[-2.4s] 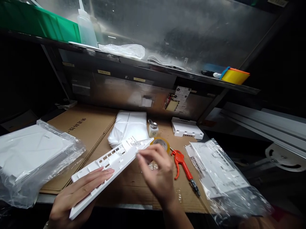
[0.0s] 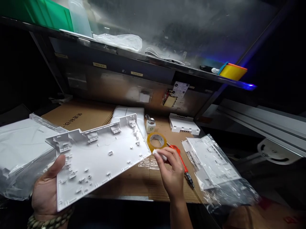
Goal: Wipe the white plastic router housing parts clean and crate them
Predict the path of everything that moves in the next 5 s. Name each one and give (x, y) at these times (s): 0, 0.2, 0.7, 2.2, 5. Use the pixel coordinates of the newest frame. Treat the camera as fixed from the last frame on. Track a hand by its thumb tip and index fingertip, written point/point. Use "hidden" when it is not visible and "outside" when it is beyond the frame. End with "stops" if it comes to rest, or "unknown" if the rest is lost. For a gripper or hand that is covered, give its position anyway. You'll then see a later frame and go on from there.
white plastic router housing panel: (100, 160) (101, 166) (115, 175) (103, 157) hidden
small white wiping cloth: (159, 154) (161, 150) (163, 138) (154, 142) (156, 143)
red air blow gun: (182, 162) (182, 162) (182, 162) (182, 162) (180, 153)
left hand: (61, 153)/(83, 138) (65, 159)/(80, 140) (85, 166)/(89, 147) (69, 155)/(77, 141) unknown
right hand: (156, 156)/(153, 152) (159, 150)/(157, 148) (164, 138)/(162, 135) (159, 138)/(162, 135) (178, 147)/(181, 144)

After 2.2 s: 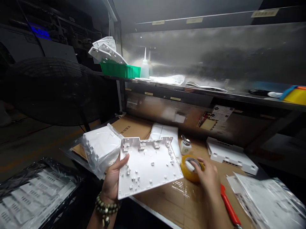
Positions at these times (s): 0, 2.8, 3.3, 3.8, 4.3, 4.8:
white plastic router housing panel: (148, 165) hidden (210, 193) (226, 201) (226, 208) (191, 172)
red air blow gun: (227, 202) (227, 190) hidden hidden hidden (228, 192)
thin clear plastic bag: (164, 132) (164, 132) (164, 132) (171, 142) (169, 142) (168, 138)
right hand: (196, 163)/(198, 160) (222, 182)/(226, 180) (256, 216)/(229, 200) outside/(252, 215) outside/(247, 223) (209, 195)/(201, 187)

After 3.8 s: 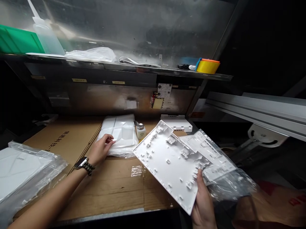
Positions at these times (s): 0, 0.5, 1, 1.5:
white plastic router housing panel: (172, 163) (174, 167) (143, 155) (136, 154)
left hand: (116, 141)/(113, 139) (115, 140)/(112, 136) (121, 140)/(119, 136) (115, 132)/(113, 133)
right hand: (199, 168)/(188, 162) (196, 171)/(187, 168) (156, 169)/(153, 163) (145, 165)/(145, 155)

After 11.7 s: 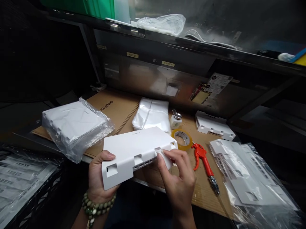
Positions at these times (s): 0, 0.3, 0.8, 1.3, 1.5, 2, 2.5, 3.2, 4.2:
white plastic router housing panel: (138, 153) (139, 151) (138, 147) (145, 157) (146, 157) (149, 157) (146, 150) (153, 151) (142, 145)
small white wiping cloth: (160, 155) (139, 165) (180, 152) (190, 155) (190, 155) (196, 159) (219, 166) (186, 168) (143, 173)
left hand: (116, 157)/(118, 135) (119, 155)/(122, 136) (109, 142)/(118, 133) (91, 148)/(124, 138) (93, 148)/(129, 140) (131, 149)/(130, 146) (133, 156)/(136, 150) unknown
right hand: (162, 157)/(162, 153) (143, 165)/(143, 162) (177, 154)/(181, 150) (192, 154)/(186, 150) (192, 154)/(186, 151) (200, 159)/(197, 156) (221, 166)/(218, 161) (183, 170)/(182, 163) (145, 176)/(143, 172)

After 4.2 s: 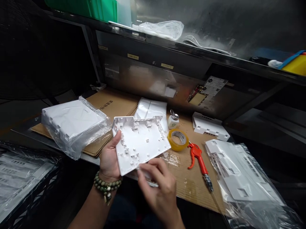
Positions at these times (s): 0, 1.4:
white plastic router housing panel: (141, 142) (141, 164)
small white wiping cloth: (141, 169) (190, 143)
left hand: (121, 130)/(138, 122) (121, 144)/(128, 135)
right hand: (143, 172)/(141, 168) (191, 142)/(188, 140)

